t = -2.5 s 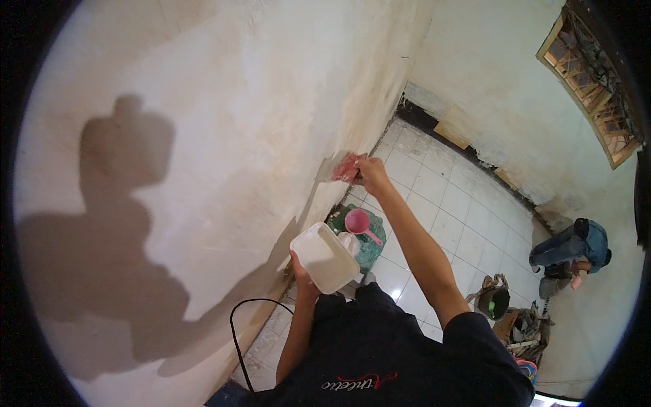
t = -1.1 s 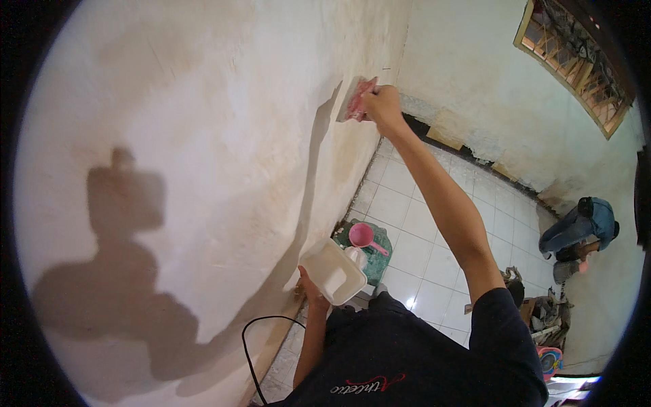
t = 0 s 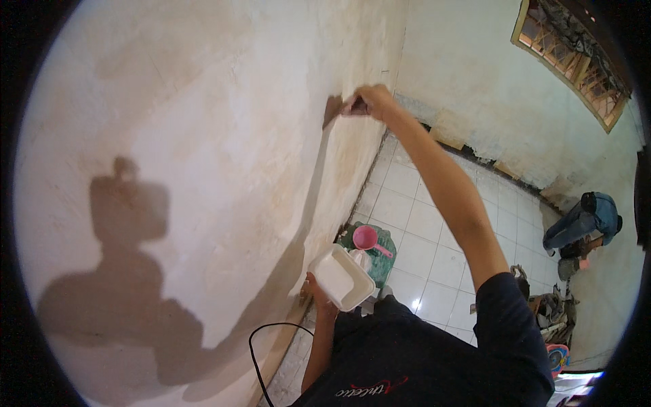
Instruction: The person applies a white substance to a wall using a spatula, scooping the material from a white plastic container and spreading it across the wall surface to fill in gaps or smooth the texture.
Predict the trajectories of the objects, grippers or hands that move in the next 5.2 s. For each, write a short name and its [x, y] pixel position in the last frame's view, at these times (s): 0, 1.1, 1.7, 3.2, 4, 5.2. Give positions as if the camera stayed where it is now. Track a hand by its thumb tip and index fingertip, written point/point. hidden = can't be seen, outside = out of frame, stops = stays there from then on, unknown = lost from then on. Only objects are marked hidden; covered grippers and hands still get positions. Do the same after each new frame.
red plastic spatula: [352, 106] [345, 113] [363, 103] [474, 227] [465, 138] [372, 126]
white plastic container: [341, 277] [337, 281] [343, 270] [444, 230] [447, 156] [427, 165]
left hand: [309, 273]/[324, 263] [304, 277]/[320, 267] [310, 267]/[326, 256] [423, 223]/[436, 212] [426, 151]/[437, 147] [420, 183]/[409, 166]
right hand: [357, 92]/[352, 97] [348, 107]/[348, 117] [365, 91]/[363, 95] [480, 230]/[477, 229] [476, 135]/[472, 135] [376, 121]/[372, 121]

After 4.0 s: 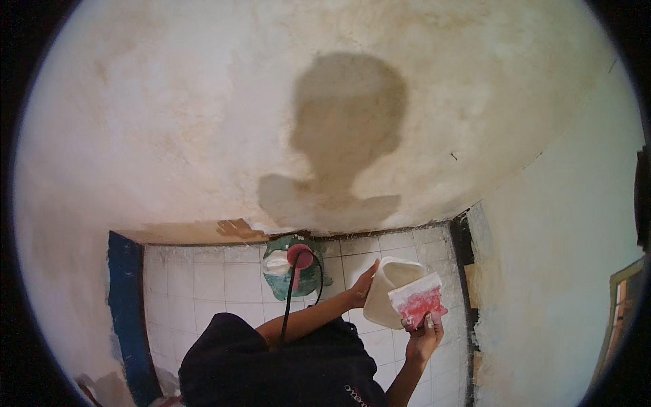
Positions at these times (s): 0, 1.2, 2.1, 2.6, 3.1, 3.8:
red plastic spatula: [418, 301] [329, 172] [356, 42] outside outside outside
white plastic container: [390, 290] [362, 269] [290, 285] [291, 290] [286, 279] [302, 275]
left hand: [378, 260]/[399, 273] [328, 269]/[348, 249] [256, 293]/[274, 265] [255, 296]/[272, 269] [251, 283]/[272, 255] [270, 272]/[300, 249]
right hand: [431, 315]/[430, 309] [338, 173]/[337, 169] [370, 39]/[381, 43] outside outside [511, 6]/[510, 2]

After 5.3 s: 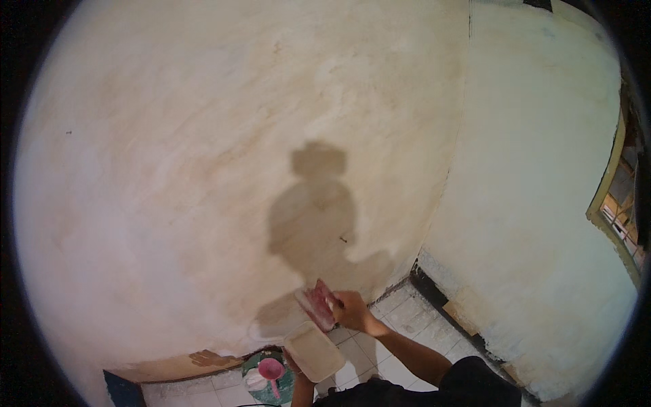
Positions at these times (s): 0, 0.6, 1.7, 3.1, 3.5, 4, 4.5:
red plastic spatula: [319, 304] [392, 300] [410, 307] [409, 293] [402, 269] [370, 215] [354, 147]
white plastic container: [314, 352] [384, 313] [405, 313] [403, 299] [384, 282] [347, 273] [332, 308]
left hand: [281, 348]/[297, 334] [362, 308]/[378, 293] [378, 309]/[395, 297] [377, 295]/[399, 283] [355, 278]/[375, 265] [314, 267]/[336, 255] [302, 299]/[323, 290]
right hand: [330, 302]/[334, 305] [393, 304]/[392, 291] [415, 303]/[418, 300] [413, 292]/[411, 291] [412, 265]/[406, 266] [381, 211]/[373, 207] [366, 129]/[360, 131]

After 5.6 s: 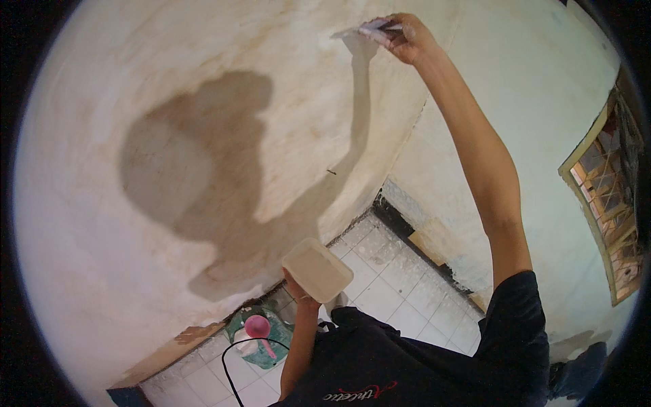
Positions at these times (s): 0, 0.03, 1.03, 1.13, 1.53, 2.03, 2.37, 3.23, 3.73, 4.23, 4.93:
red plastic spatula: [370, 32] [371, 28] [356, 38] [364, 20] [361, 142] [354, 110] [369, 23] outside [358, 140] [334, 113] [346, 236]
white plastic container: [317, 271] [317, 271] [319, 275] [321, 274] [316, 282] [308, 283] [319, 277] [315, 279] [320, 280] [313, 283] [321, 271]
left hand: [283, 270]/[302, 253] [283, 270]/[302, 253] [284, 277]/[297, 259] [286, 274]/[302, 257] [279, 284]/[295, 266] [273, 288]/[287, 270] [282, 279]/[298, 262] [279, 280]/[296, 263] [286, 280]/[301, 265] [276, 286]/[292, 269] [282, 267]/[305, 247]
right hand: [385, 23]/[372, 26] [389, 19]/[375, 22] [375, 23]/[363, 28] [383, 8]/[368, 13] [371, 134]/[363, 137] [367, 96]/[361, 97] [386, 4]/[382, 8] [351, 6]/[355, 7] [369, 142]/[364, 143] [349, 103]/[341, 105] [364, 230]/[357, 219]

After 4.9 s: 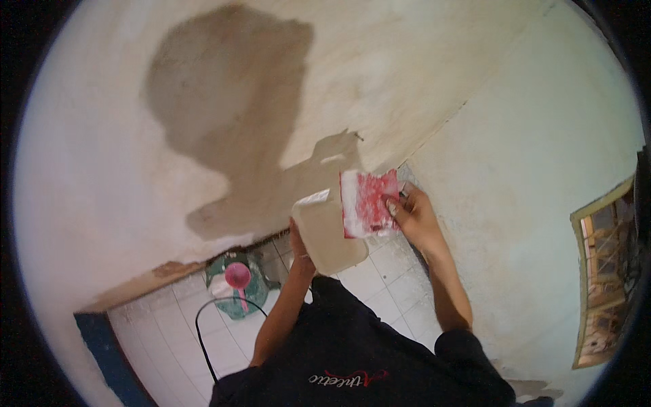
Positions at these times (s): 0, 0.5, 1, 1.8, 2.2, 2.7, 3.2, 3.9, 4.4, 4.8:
red plastic spatula: [369, 203] [346, 230] [355, 223] [450, 99] [481, 25] outside [484, 40] outside [508, 1] [524, 41]
white plastic container: [328, 233] [337, 234] [340, 227] [358, 175] [347, 201] [348, 201] [342, 207] [343, 209] [344, 212] [341, 222]
left hand: [289, 218]/[318, 204] [304, 218]/[335, 208] [307, 211]/[338, 205] [319, 153]/[348, 144] [312, 185]/[337, 178] [313, 187]/[337, 178] [308, 192]/[331, 183] [307, 195]/[334, 185] [307, 199]/[333, 188] [307, 209]/[329, 199]
right hand: [390, 202]/[386, 189] [359, 229]/[359, 221] [367, 222]/[363, 216] [461, 103]/[449, 87] [499, 23]/[488, 19] outside [500, 36]/[495, 36] unknown

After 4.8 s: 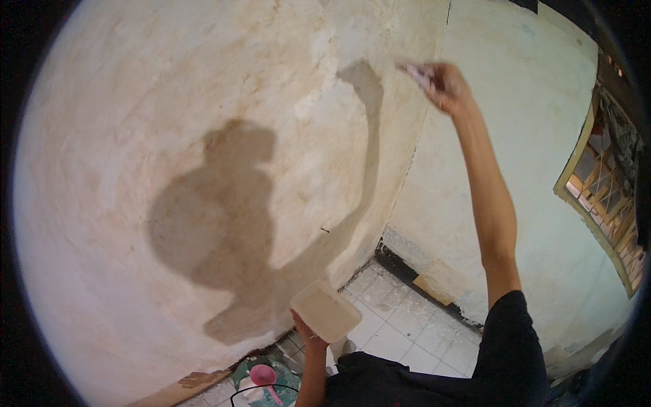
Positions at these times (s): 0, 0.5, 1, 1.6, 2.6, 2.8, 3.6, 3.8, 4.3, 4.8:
red plastic spatula: [417, 74] [370, 96] [328, 6] [387, 58] [370, 15] [373, 22] [383, 53] [393, 17] outside [251, 58]
white plastic container: [325, 311] [322, 320] [324, 322] [324, 320] [332, 302] [330, 302] [316, 310] [326, 306] [319, 313] [321, 325]
left hand: [291, 310]/[309, 295] [286, 321]/[305, 304] [287, 324]/[305, 306] [288, 319]/[308, 304] [300, 297]/[319, 283] [298, 298]/[317, 284] [282, 311]/[297, 297] [290, 305]/[307, 292] [284, 314]/[299, 299] [284, 324]/[301, 310]
right hand: [426, 68]/[409, 65] [375, 84]/[369, 89] outside [403, 52]/[384, 50] outside outside [395, 35]/[393, 40] [406, 5]/[404, 8] outside [258, 99]/[252, 75]

